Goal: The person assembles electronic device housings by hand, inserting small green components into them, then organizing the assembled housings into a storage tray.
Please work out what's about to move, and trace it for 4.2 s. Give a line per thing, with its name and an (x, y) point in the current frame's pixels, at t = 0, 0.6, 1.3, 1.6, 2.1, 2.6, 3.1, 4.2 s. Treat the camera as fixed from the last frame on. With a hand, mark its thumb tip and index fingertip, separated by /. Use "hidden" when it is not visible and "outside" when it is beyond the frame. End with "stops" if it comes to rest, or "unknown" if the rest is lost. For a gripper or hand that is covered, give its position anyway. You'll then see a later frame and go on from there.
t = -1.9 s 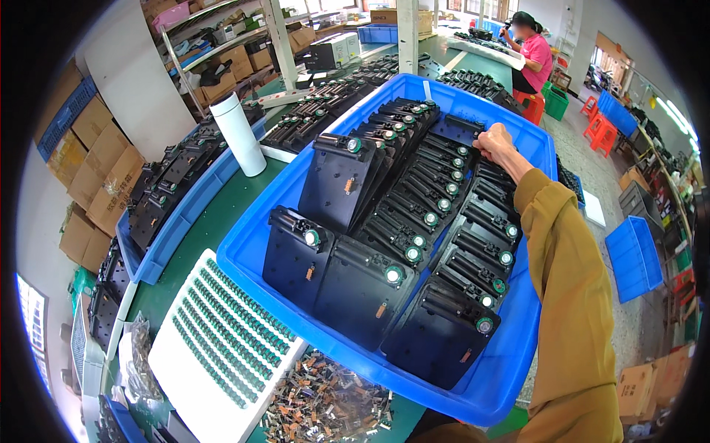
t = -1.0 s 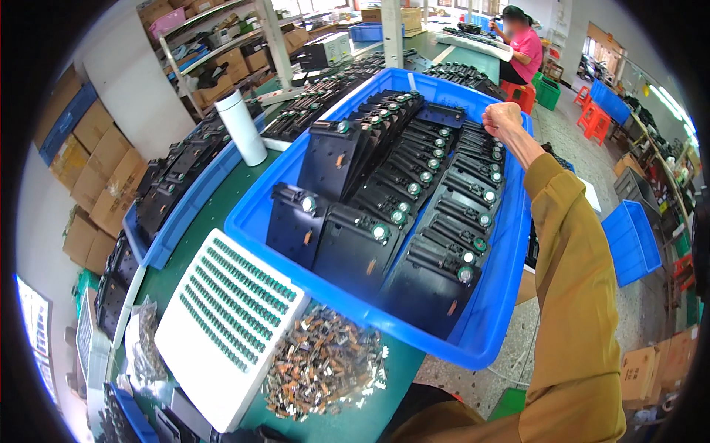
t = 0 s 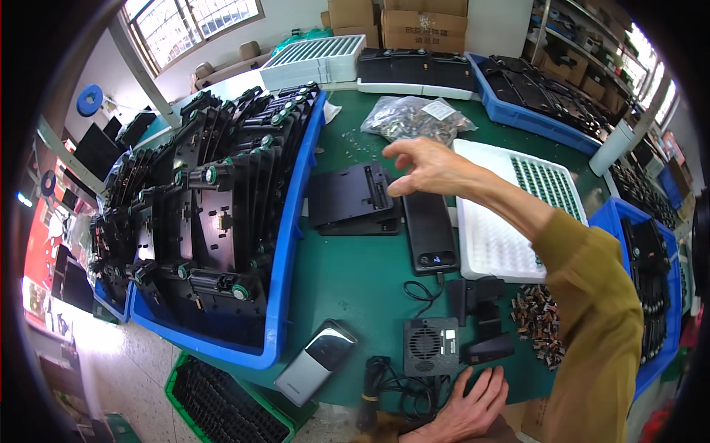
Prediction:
black plastic device housing: (347, 194) (358, 197) (537, 408) (528, 414) (512, 394) (498, 391) (497, 388) (499, 385)
left hand: (500, 401)/(502, 383) (496, 404)/(501, 385) (476, 399)/(495, 375) (482, 423)/(491, 410) (465, 432)/(461, 429) (477, 428)/(493, 398) stops
right hand: (395, 194)/(391, 159) (391, 228)/(360, 160) (554, 424)/(546, 369) (554, 426)/(536, 367) (546, 367)/(533, 353) (520, 356)/(516, 347) (546, 251)/(543, 243) (536, 254)/(534, 246)

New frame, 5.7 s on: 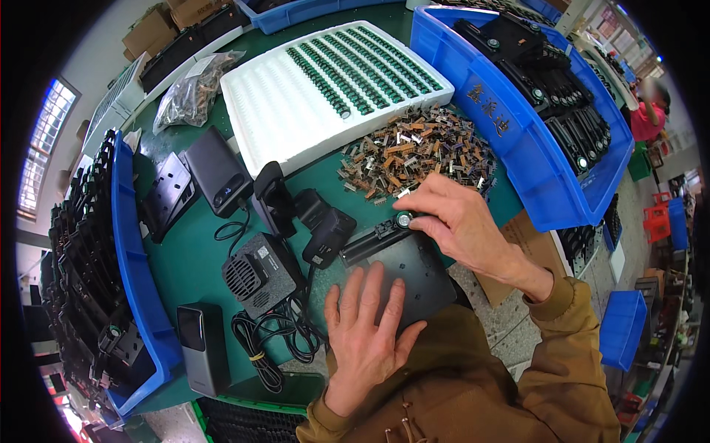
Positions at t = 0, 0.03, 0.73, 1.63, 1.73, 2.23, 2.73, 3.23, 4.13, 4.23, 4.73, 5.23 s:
small brown metal slide switch: hidden hidden hidden hidden hidden hidden (454, 216) (454, 218) (452, 235) (451, 235) (446, 242) (436, 256)
right hand: (417, 221)/(410, 208) (416, 222)/(409, 210) (418, 226)/(407, 211) (416, 226)/(411, 216) (413, 227)/(408, 216) (437, 217)/(433, 205) (468, 224)/(466, 211) (470, 223)/(466, 215) (455, 242)/(452, 231) (455, 243)/(451, 230) (454, 244)/(444, 235) (444, 257)/(438, 249)

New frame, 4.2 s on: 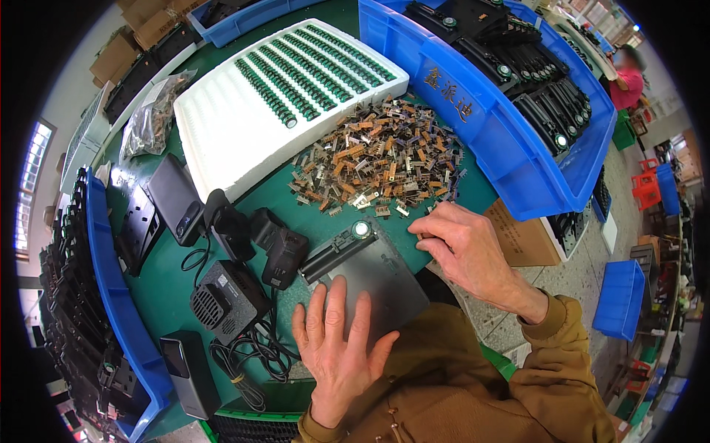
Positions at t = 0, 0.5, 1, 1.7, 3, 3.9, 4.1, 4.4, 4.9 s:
small brown metal slide switch: (419, 236) (414, 244) (402, 261) (390, 274) (394, 261) stops
right hand: (424, 243)/(418, 230) (423, 245)/(411, 237) (412, 261)/(404, 253) (399, 277)/(399, 269) (402, 269)/(401, 261) stops

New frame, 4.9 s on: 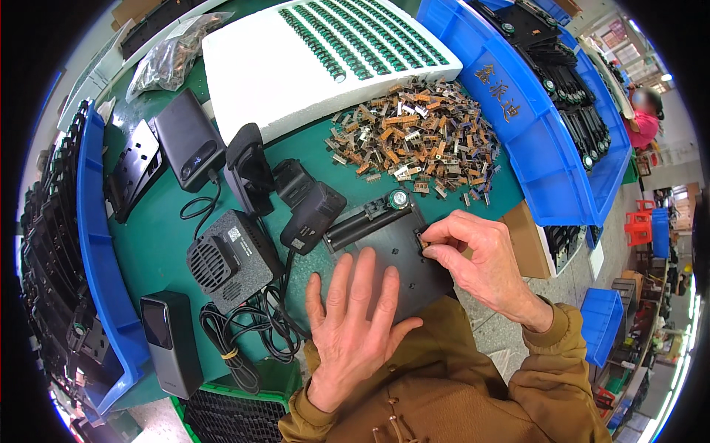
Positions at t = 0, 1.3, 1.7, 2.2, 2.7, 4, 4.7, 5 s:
black plastic device housing: hidden (389, 253) (388, 253) (386, 254) (385, 254) (432, 251) (613, 82) (591, 94)
small round green component: (398, 198) (398, 198) (398, 198) (398, 198) (398, 198) (460, 188) (600, 107) (611, 101)
small brown metal slide switch: (423, 241) (424, 242) (421, 241) (420, 244) (415, 243) (459, 237) (627, 97) (603, 109)
right hand: (432, 250)/(431, 241) (436, 251)/(430, 237) (452, 259)/(448, 242) (432, 253)/(425, 238) (447, 276)/(441, 272) (487, 279)/(475, 272) (624, 109)/(622, 108) (598, 110)/(600, 111)

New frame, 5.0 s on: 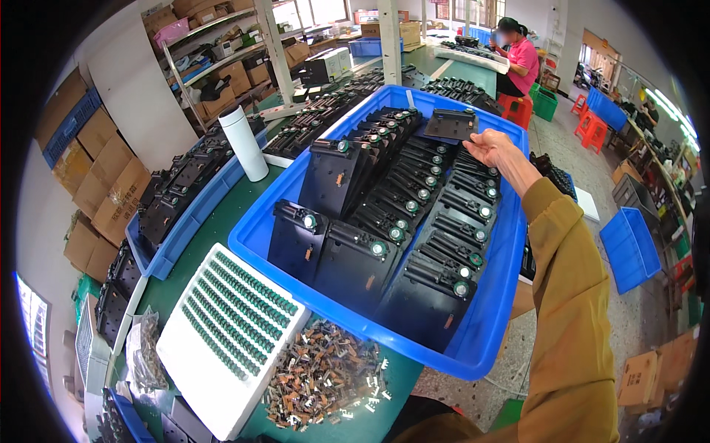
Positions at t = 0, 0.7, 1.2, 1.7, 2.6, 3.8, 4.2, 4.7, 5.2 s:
black plastic device housing: (450, 126) (435, 133) (436, 134) (430, 133) hidden hidden hidden hidden hidden
black plastic device housing: (177, 441) (177, 441) (177, 441) (177, 441) (177, 441) outside outside outside outside
small round green component: (469, 112) (452, 120) hidden hidden hidden hidden hidden hidden hidden
right hand: (467, 135)/(469, 132) (450, 139)/(452, 134) (449, 141)/(451, 144) (443, 141)/(452, 143) (329, 165)/(333, 165) outside/(162, 430) (178, 440)/(161, 426) outside/(229, 442) outside/(372, 434)

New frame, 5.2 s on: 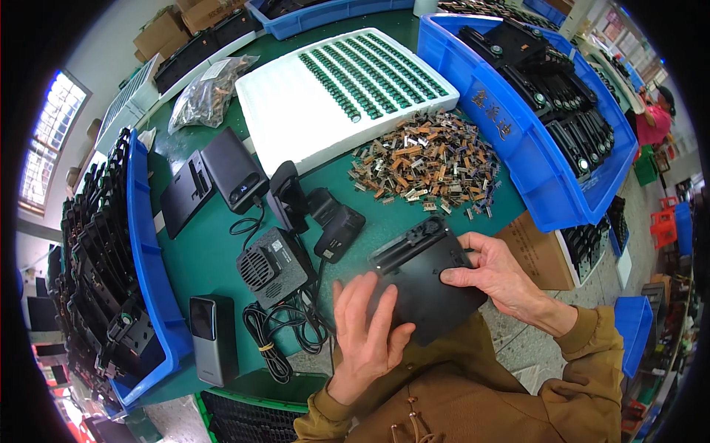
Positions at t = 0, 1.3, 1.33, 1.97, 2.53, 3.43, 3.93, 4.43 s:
black plastic device housing: (427, 279) (414, 270) stops
small round green component: (356, 117) (360, 112) (358, 115) (356, 85) (412, 219) stops
left hand: (412, 321)/(389, 288) (435, 324)/(407, 278) (436, 324)/(409, 278) (428, 324)/(402, 276) unknown
right hand: (444, 275)/(443, 256) (370, 117)/(364, 112) (369, 117)/(363, 113) (362, 95)/(349, 86) (418, 223)/(413, 213) (419, 224)/(415, 214) (417, 226)/(415, 214) (432, 220)/(425, 208)

